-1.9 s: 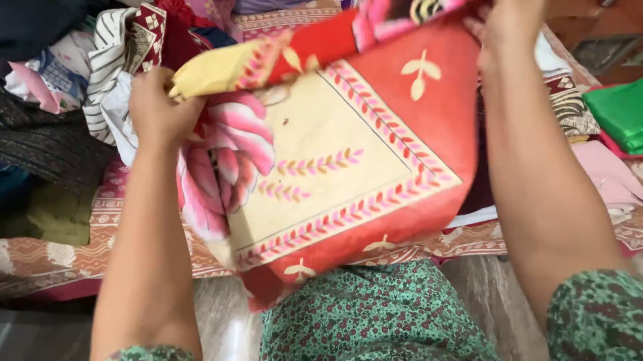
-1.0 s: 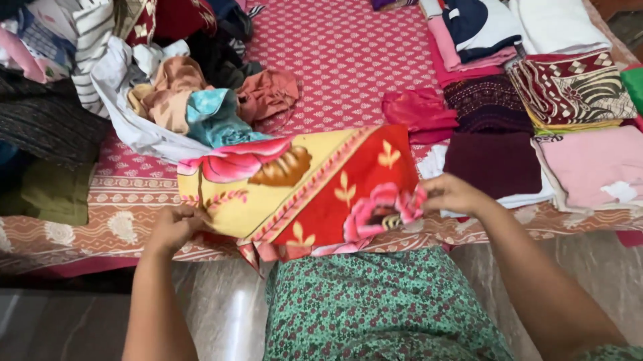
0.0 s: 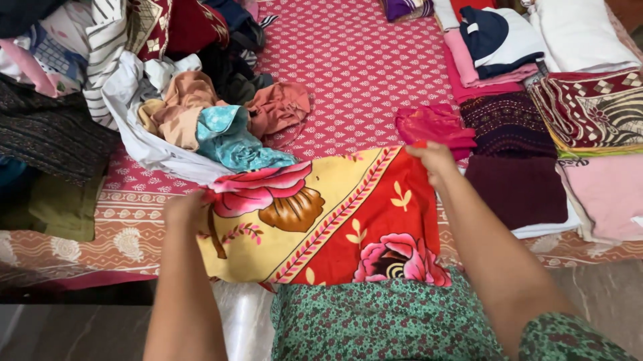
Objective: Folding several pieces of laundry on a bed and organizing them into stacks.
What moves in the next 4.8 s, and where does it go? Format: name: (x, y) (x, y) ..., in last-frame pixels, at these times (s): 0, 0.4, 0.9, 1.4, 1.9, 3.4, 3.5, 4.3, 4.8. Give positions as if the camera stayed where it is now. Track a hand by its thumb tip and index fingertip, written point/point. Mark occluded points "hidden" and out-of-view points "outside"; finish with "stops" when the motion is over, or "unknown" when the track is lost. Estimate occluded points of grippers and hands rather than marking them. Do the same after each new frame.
red and yellow floral cloth: (321, 219) (317, 151) (339, 144) (335, 180) (332, 173) (348, 198) (348, 199) (310, 196) (315, 176)
left hand: (206, 191)/(203, 202) (132, 95)/(121, 88) (206, 223)/(197, 216) (234, 223)/(234, 229) (178, 201)/(179, 208) (243, 262)/(236, 260) (246, 264)/(236, 255) (273, 240)/(277, 218) (256, 201)/(258, 170)
right hand: (409, 148)/(413, 146) (490, 70)/(511, 26) (480, 180)/(471, 155) (463, 181)/(469, 159) (483, 156)/(487, 155) (507, 183)/(517, 186) (507, 178)/(517, 177) (275, 242)/(282, 227) (403, 197)/(393, 186)

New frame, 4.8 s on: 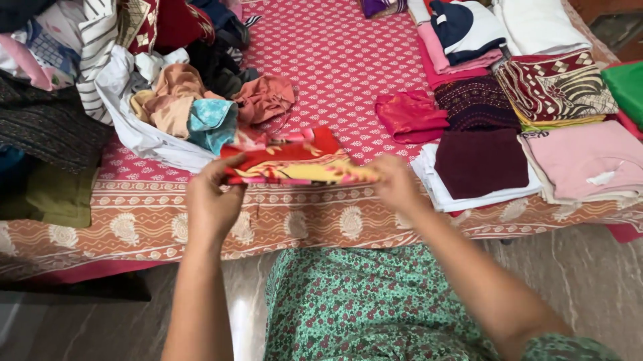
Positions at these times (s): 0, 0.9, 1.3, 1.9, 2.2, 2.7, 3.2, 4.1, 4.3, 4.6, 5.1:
red and yellow floral cloth: (296, 160) (333, 117) (334, 185) (333, 172) (326, 173) (333, 174) (352, 167) (333, 181) (332, 184) (332, 183) (362, 125)
left hand: (243, 184)/(244, 155) (268, 179)/(269, 178) (277, 225)/(280, 229) (283, 153)/(275, 145) (323, 168)/(314, 150) (306, 165)/(283, 151) (370, 186)/(354, 169) (313, 188)/(299, 177) (311, 190)/(296, 177) (309, 185)/(299, 177) (310, 169)/(306, 176)
right hand: (378, 179)/(369, 169) (426, 168)/(424, 160) (407, 215)/(404, 210) (374, 140)/(380, 127) (329, 174)/(331, 152) (366, 170)/(385, 145) (391, 160)/(391, 131) (318, 192)/(325, 165) (318, 186)/(328, 156) (342, 173)/(359, 149) (374, 130)/(379, 116)

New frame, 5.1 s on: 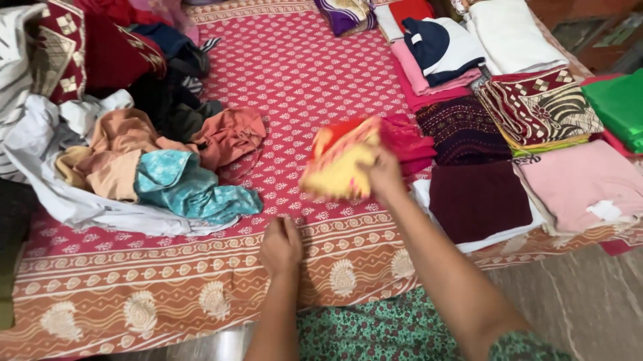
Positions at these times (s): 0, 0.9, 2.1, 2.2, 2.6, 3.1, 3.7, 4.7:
red and yellow floral cloth: (342, 158) (385, 159) stops
turquoise patterned garment: (189, 188) (189, 188) (286, 266) (314, 291) (280, 295) (262, 320) stops
peach garment: (121, 150) (121, 150) (121, 150) (190, 197) (197, 198) (208, 192) (195, 181) (199, 183)
white sleeveless top: (58, 196) (58, 196) (58, 196) (58, 196) (58, 196) (34, 208) (219, 267) (351, 204)
left hand: (287, 216)/(282, 222) (297, 222)/(287, 224) (324, 266)/(336, 260) (352, 284)/(370, 282) (229, 215)/(221, 217) (97, 243)/(83, 245) (316, 241)/(301, 230) (256, 253)/(239, 187)
right hand: (355, 164)/(359, 148) (333, 194)/(342, 176) (296, 204)/(297, 206) (276, 226)/(285, 218) (294, 242)/(290, 230) (310, 213)/(311, 210) (324, 194)/(323, 187) (409, 189)/(382, 172)

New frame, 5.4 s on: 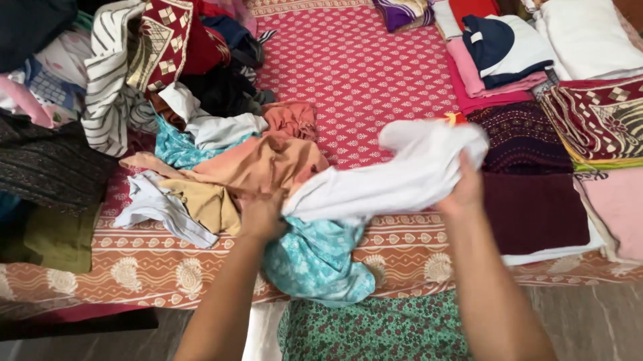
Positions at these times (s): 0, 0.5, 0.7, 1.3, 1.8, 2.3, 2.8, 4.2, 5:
turquoise patterned garment: (316, 259) (305, 242) (199, 200) (171, 213) (152, 245) stops
peach garment: (261, 168) (277, 163) (209, 133) (127, 160) (133, 178) stops
white sleeveless top: (402, 175) (510, 121) (473, 121) (427, 126) (350, 217) (328, 127) (333, 238) (374, 301) (382, 283)
left hand: (282, 225)/(283, 191) (258, 186)/(245, 172) (209, 164)/(192, 149) (211, 206)/(194, 177) (299, 212)/(293, 224) (181, 117)/(197, 87) (259, 235)/(264, 219) (270, 243)/(278, 233) (210, 208)/(188, 192)
right hand: (465, 149)/(441, 137) (584, 48)/(537, 21) (538, 59)/(500, 49) (466, 65)/(431, 65) (413, 170)/(395, 187) (463, 67)/(455, 48) (428, 215)/(417, 213) (415, 220)/(424, 210) (537, 124)/(532, 114)

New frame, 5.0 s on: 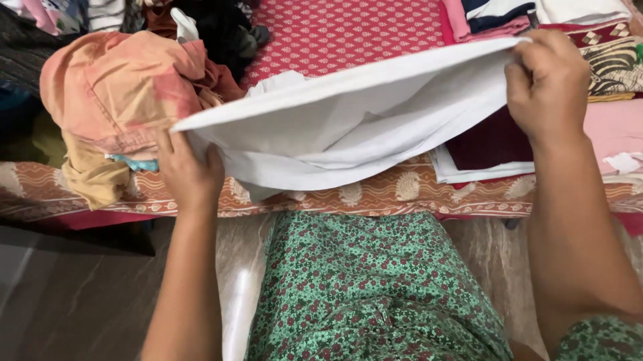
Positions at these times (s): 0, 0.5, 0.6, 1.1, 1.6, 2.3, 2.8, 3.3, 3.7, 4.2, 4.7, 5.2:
white sleeveless top: (347, 125) (342, 95) (345, 81) (333, 46) outside (355, 117) (327, 98) (335, 117) (322, 118) (331, 70) outside (345, 160)
left hand: (207, 146)/(186, 128) (150, 123)/(163, 126) (106, 104)/(123, 97) outside unknown
right hand: (523, 70)/(518, 59) (616, 26)/(590, 8) outside outside outside (516, 110)/(523, 79) (485, 112)/(487, 84) (486, 123)/(492, 91) (502, 131)/(480, 107) (532, 19)/outside unknown

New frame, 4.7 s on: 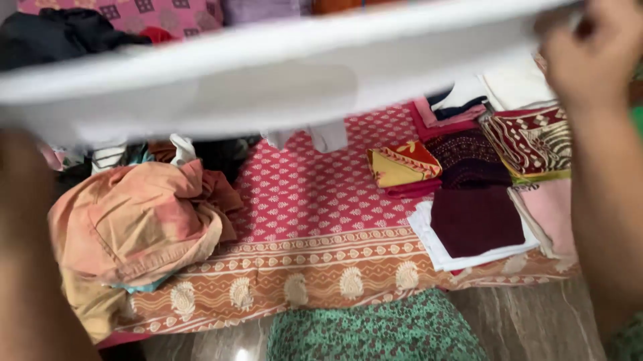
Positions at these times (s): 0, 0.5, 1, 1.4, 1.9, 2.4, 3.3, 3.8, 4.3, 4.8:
white sleeveless top: (291, 80) (325, 226) (324, 226) (321, 232) (326, 234) (307, 184) (291, 158) (311, 222) (317, 208) (314, 199)
left hand: (61, 177)/(44, 162) (196, 326)/(210, 319) (233, 252)/(229, 255) (242, 222)/(233, 227) (207, 191)/(203, 190) (106, 144)/(115, 145) (168, 217)/(168, 218) (223, 279)/(217, 287) (318, 161)/(323, 143) (306, 140)/(305, 140)

